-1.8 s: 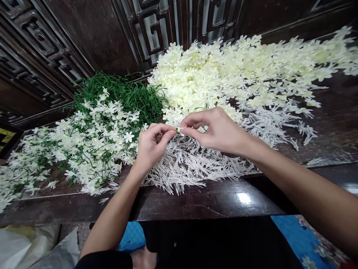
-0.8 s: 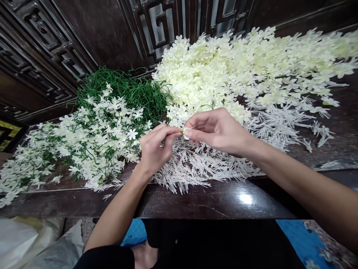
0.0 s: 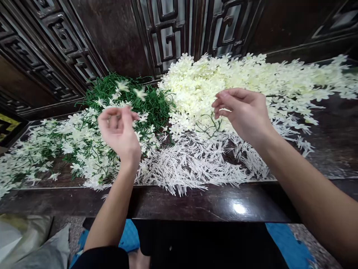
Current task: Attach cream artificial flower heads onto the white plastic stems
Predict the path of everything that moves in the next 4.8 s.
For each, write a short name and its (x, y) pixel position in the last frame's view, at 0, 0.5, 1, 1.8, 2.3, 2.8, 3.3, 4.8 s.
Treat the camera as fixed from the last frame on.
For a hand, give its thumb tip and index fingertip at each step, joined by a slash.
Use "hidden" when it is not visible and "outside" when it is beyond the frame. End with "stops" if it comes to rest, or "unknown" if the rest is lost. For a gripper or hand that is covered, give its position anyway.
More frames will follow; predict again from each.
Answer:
forked green plastic stem: (209, 126) (207, 126) (204, 113) (193, 132) (193, 135) (191, 133) (188, 130) hidden
cream flower head: hidden hidden hidden (191, 138) (177, 131) (176, 131) (187, 137) (185, 136)
white plastic stamen stem: hidden hidden hidden hidden hidden (199, 130) hidden (186, 135)
left hand: (129, 110)/(122, 110) (139, 111)/(127, 95) (175, 128)/(176, 121) (192, 146)/(195, 139) (178, 129)/(177, 123) (177, 128)/(172, 122) (190, 140)/(189, 135) (187, 137)/(187, 135)
right hand: (213, 97)/(214, 100) (198, 131)/(195, 128) (198, 122)/(201, 115) (191, 134)/(190, 129) (191, 141)/(190, 138) (204, 134)/(199, 134) (187, 137)/(188, 133) (192, 137)/(186, 138)

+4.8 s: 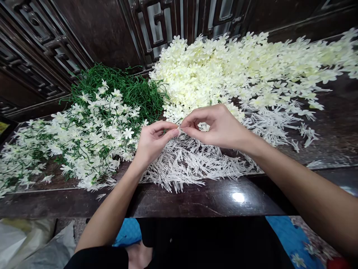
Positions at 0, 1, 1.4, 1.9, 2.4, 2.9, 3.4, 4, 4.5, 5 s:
forked green plastic stem: hidden hidden hidden hidden hidden (183, 129) (175, 126) (178, 127) (179, 130) (178, 132)
cream flower head: (179, 130) (177, 127) (178, 126) (179, 128) (180, 127) (187, 122) (187, 118) (184, 127) (183, 130) (181, 130)
left hand: (181, 132)/(181, 129) (179, 131)/(178, 126) (178, 131)/(178, 127) (178, 130)/(177, 127) (180, 131)/(181, 129) (179, 129)/(174, 124) (176, 125)/(179, 126) (179, 129)/(182, 132) (179, 131)/(181, 136) (180, 132)/(181, 137)
right hand: (185, 131)/(180, 133) (180, 128)/(183, 126) (181, 134)/(182, 127) (180, 133)/(182, 134) (179, 138)/(176, 134) (183, 128)/(187, 130) (182, 123)/(187, 125) (184, 128)/(183, 133) (184, 131)/(183, 139) (184, 132)/(183, 139)

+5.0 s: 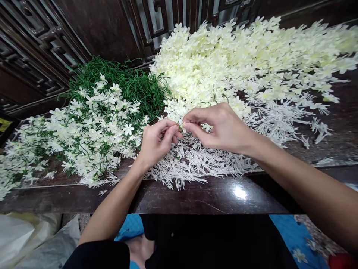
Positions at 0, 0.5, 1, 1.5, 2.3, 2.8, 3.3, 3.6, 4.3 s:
forked green plastic stem: (180, 128) (180, 129) (180, 125) (158, 115) hidden hidden hidden hidden hidden
cream flower head: (183, 126) (183, 127) (185, 123) (159, 103) (148, 120) hidden hidden hidden hidden
cream flower head: hidden hidden hidden hidden (182, 125) (174, 121) (176, 122) (178, 121) (180, 125)
white plastic stamen stem: hidden hidden hidden hidden hidden hidden (190, 126) (190, 117) (181, 125)
left hand: (181, 128)/(182, 133) (177, 129)/(183, 134) (176, 127)/(184, 127) (157, 110)/(149, 107) (182, 128)/(182, 123) (175, 121)/(174, 118) (176, 123)/(175, 119) (176, 124)/(175, 120) (181, 128)/(180, 122)
right hand: (185, 128)/(185, 135) (186, 132)/(187, 137) (182, 124)/(190, 131) (198, 111)/(196, 114) (184, 126)/(180, 119) (197, 138)/(189, 138) (193, 132)/(192, 134) (186, 125)/(190, 123) (182, 128)/(181, 130)

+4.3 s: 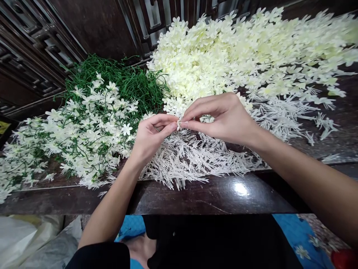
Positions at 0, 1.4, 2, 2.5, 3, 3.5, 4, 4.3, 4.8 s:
cream flower head: (179, 124) (183, 122) (191, 114) (190, 113) (186, 116) (185, 119) (184, 120) (185, 118) (183, 122)
white plastic stamen stem: (181, 123) (186, 122) (194, 113) (194, 112) (190, 115) (189, 118) hidden hidden hidden
left hand: (180, 127)/(179, 121) (183, 128)/(179, 121) (180, 129)/(175, 121) (178, 126)/(177, 122) (179, 126)/(181, 125) (179, 126)/(182, 127) stops
right hand: (181, 127)/(180, 129) (180, 132)/(184, 131) (183, 125)/(190, 122) (185, 122)/(188, 122) (184, 125)/(183, 125) (185, 126)/(183, 129) (185, 125)/(182, 129) (185, 124)/(182, 129) (185, 125)/(183, 132)

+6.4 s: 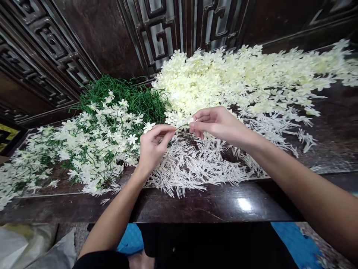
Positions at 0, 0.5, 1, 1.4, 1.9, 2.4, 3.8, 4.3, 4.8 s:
forked green plastic stem: (180, 128) (160, 121) (135, 105) (119, 125) hidden hidden hidden hidden hidden
cream flower head: (149, 128) (152, 102) (136, 83) (106, 129) hidden hidden hidden hidden hidden
forked green plastic stem: hidden hidden hidden (199, 127) (194, 108) (192, 114) (168, 125) hidden hidden
left hand: (174, 133)/(178, 131) (165, 126)/(159, 123) (137, 116)/(132, 119) (115, 114)/(112, 111) (100, 118)/(112, 111) (107, 115)/(124, 112) (172, 130)/(163, 124) (177, 134)/(178, 127) (183, 138)/(185, 133)
right hand: (185, 129)/(191, 130) (191, 111)/(192, 120) (198, 105)/(200, 111) (201, 132)/(195, 130) (199, 114)/(194, 108) (193, 116)/(194, 110) (190, 128)/(190, 126) (193, 127)/(189, 125) (183, 138)/(181, 132)

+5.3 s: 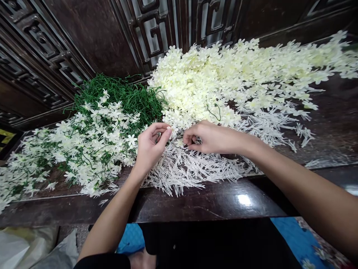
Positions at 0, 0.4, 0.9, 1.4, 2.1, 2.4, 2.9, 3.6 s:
cream flower head: (169, 129) (172, 129) (176, 133) (177, 132) (175, 130) (178, 132) (185, 122) (184, 126)
white plastic stamen stem: hidden (184, 128) (179, 131) (179, 130) (176, 128) (179, 131) hidden hidden
left hand: (173, 132)/(172, 129) (176, 134)/(175, 126) (180, 140)/(176, 129) (177, 136)/(176, 129) (177, 137)/(173, 128) (179, 138)/(175, 130) (172, 130)/(157, 122) (178, 133)/(179, 128)
right hand: (190, 148)/(188, 151) (186, 135)/(178, 131) (182, 134)/(180, 132) (185, 131)/(183, 135) (179, 144)/(173, 126) (177, 138)/(178, 139) (180, 125)/(185, 127) (182, 129)/(181, 132)

